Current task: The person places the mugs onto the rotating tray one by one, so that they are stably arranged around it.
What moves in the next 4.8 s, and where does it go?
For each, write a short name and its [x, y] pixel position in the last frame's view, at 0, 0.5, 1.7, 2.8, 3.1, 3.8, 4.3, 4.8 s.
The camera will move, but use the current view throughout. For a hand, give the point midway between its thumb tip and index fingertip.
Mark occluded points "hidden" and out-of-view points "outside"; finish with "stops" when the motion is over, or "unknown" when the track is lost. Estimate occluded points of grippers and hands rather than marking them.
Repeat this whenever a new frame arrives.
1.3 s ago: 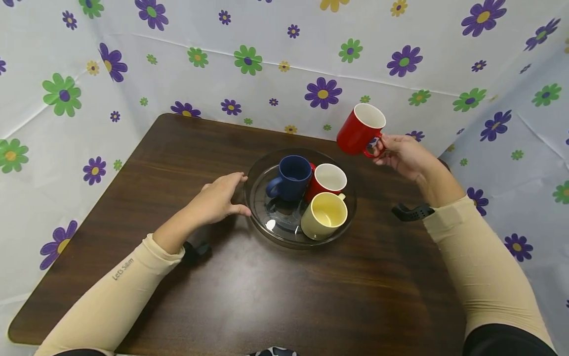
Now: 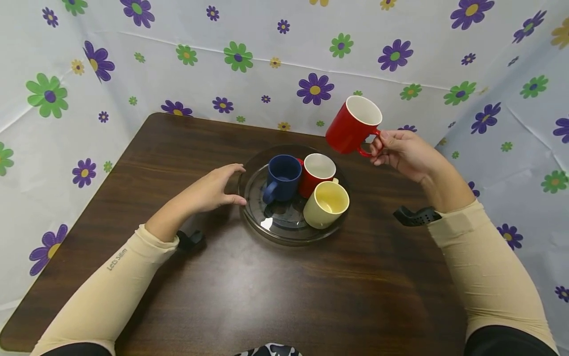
large red mug with white interior: [353, 126] [350, 131] [303, 177] [288, 202] [287, 207] stops
right hand: [379, 142] [380, 150] [329, 204] [307, 222] [306, 226] [303, 225] [305, 220] [322, 210]

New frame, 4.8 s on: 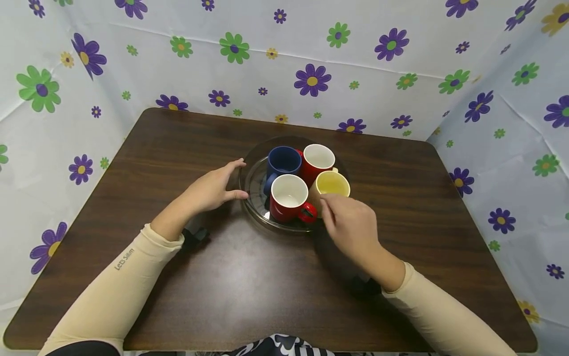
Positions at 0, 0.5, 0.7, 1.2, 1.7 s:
right hand: [324, 199] [351, 186] stops

